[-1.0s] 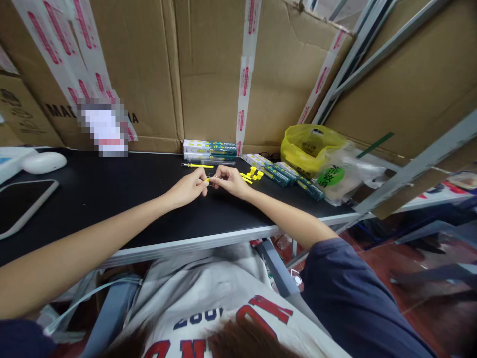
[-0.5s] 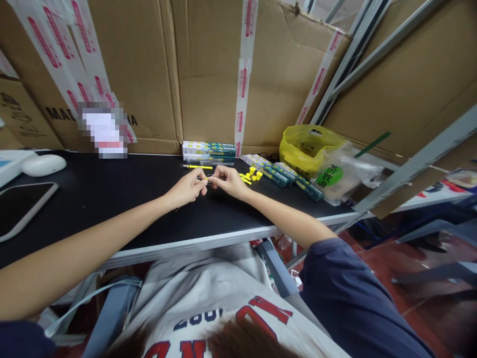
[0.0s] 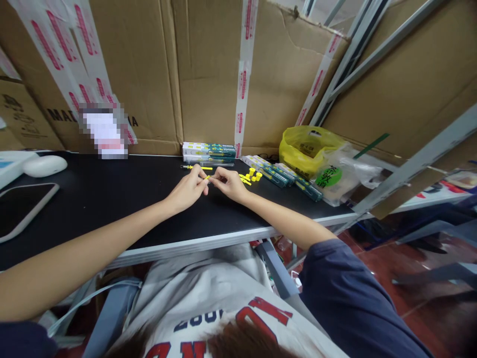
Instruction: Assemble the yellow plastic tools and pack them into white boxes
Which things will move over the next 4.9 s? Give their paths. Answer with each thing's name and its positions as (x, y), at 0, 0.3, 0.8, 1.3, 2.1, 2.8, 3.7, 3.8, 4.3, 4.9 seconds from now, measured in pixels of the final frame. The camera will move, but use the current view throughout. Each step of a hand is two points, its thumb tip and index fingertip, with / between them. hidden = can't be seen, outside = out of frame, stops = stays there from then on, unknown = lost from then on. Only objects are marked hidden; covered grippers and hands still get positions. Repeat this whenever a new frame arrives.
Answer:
yellow spring rod with cap and metal hook: (208, 179) (208, 178) (207, 180) (196, 180) (197, 165) (195, 175) (189, 181) (190, 184) (193, 182) (194, 180)
short yellow plastic stem: (246, 182) (246, 182) (246, 182) (246, 182) (246, 182) (246, 182) (237, 171) (237, 170) (233, 165) (217, 176)
left hand: (208, 181)/(204, 179) (208, 180)/(205, 177) (209, 182)/(204, 181) (200, 167)/(197, 165) (209, 172)/(206, 171) (199, 159)/(195, 153) (204, 164)/(200, 163) (206, 167)/(200, 166) (208, 170)/(201, 173) (209, 174)/(205, 176)
right hand: (208, 179)/(219, 183) (209, 179)/(214, 182) (207, 183)/(208, 180) (210, 179)/(211, 178) (205, 181)/(207, 184) (201, 194)/(200, 193) (244, 175)/(243, 175) (242, 175)/(243, 174) (230, 166)/(232, 168) (213, 174)/(213, 171)

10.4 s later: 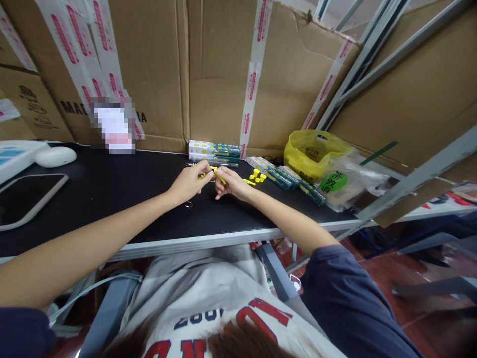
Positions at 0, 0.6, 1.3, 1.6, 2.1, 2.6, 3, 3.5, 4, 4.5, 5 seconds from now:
yellow spring rod with cap and metal hook: (201, 177) (201, 177) (201, 177) (202, 181) (201, 182) (201, 186) (200, 188) (195, 184) (191, 182) (192, 184) (196, 183)
short yellow plastic stem: (221, 179) (218, 175) (219, 174) (219, 175) (219, 178) (221, 172) (221, 168) (210, 156) (208, 155) (212, 159) (218, 165)
clear plastic tube: (224, 164) (224, 164) (224, 164) (224, 164) (224, 164) (224, 164) (224, 164) (224, 164) (222, 163) (225, 144) (248, 145)
left hand: (214, 174)/(209, 178) (214, 174)/(209, 178) (214, 173)/(211, 177) (213, 173)/(210, 180) (212, 176)/(205, 183) (215, 173)/(213, 184) (219, 172)/(217, 178) (213, 163)/(210, 168) (210, 162)/(206, 167) (212, 166)/(207, 171) (216, 173)/(210, 176)
right hand: (214, 168)/(216, 177) (213, 172)/(216, 179) (213, 174)/(217, 175) (213, 177)/(219, 179) (213, 179)/(222, 181) (221, 173)/(218, 172) (222, 169)/(218, 165) (224, 165)/(222, 161) (227, 165)/(222, 161) (229, 157)/(230, 152) (240, 145)/(242, 148)

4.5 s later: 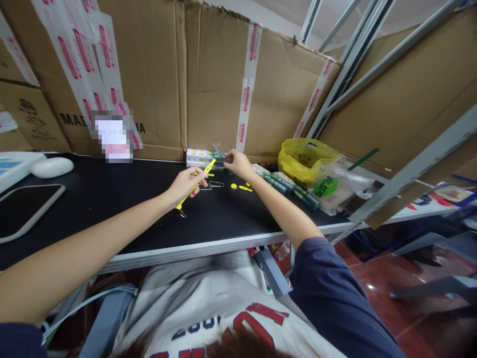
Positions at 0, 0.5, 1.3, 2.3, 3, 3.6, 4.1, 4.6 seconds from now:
yellow spring rod with cap and metal hook: (190, 192) (193, 191) (196, 192) (200, 191) (206, 192) (214, 190) (212, 187) (217, 184)
short yellow plastic stem: (209, 167) (215, 173) (216, 173) (219, 172) (224, 166) (229, 159) (228, 157) (233, 154)
clear plastic tube: (222, 153) (243, 155) (231, 163) (230, 164) (233, 162) (235, 159) (231, 160) (236, 154)
left hand: (210, 174)/(205, 178) (214, 181)/(208, 184) (213, 181)/(208, 183) (211, 188)/(209, 178) (217, 186)/(212, 192) (219, 187)/(213, 190) (219, 189)/(212, 191) (221, 196)/(214, 192)
right hand: (226, 164)/(226, 160) (236, 154)/(238, 156) (222, 159)/(221, 163) (222, 161)/(221, 167) (222, 161)/(221, 164) (223, 160)/(222, 159) (218, 164)/(218, 165) (225, 156)/(224, 158)

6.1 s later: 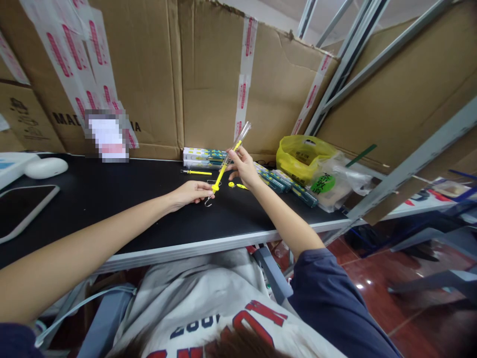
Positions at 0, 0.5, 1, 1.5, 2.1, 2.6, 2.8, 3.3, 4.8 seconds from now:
yellow spring rod with cap and metal hook: (221, 174) (221, 173) (220, 172) (219, 168) (219, 168) (218, 168) (218, 169) (214, 172) (192, 170)
short yellow plastic stem: (237, 146) (239, 143) (236, 137) (237, 135) (238, 134) (241, 136) (238, 139) (238, 149) (221, 168)
clear plastic tube: (237, 143) (238, 143) (230, 151) (226, 154) (226, 154) (225, 157) (224, 159) (222, 164) (200, 170)
left hand: (218, 194)/(215, 192) (218, 193)/(215, 194) (218, 190)/(215, 191) (217, 187)/(213, 188) (216, 184)/(212, 187) (215, 184)/(210, 186) (213, 185)/(208, 187) (208, 179)/(206, 186) (189, 163)/(187, 175)
right hand: (227, 148)/(228, 152) (228, 149)/(230, 152) (220, 156)/(222, 158) (218, 159)/(219, 160) (216, 160)/(219, 161) (215, 164)/(218, 163) (214, 163)/(219, 164) (211, 164)/(218, 167) (237, 188)/(233, 185)

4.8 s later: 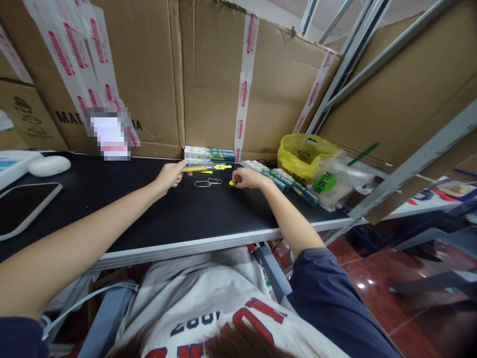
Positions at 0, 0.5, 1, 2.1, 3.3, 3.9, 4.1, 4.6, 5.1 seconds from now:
right hand: (238, 187)/(234, 184) (239, 187)/(236, 187) (231, 175)/(236, 172) (228, 176)/(233, 173) (224, 178)/(229, 174) (225, 174)/(231, 168) stops

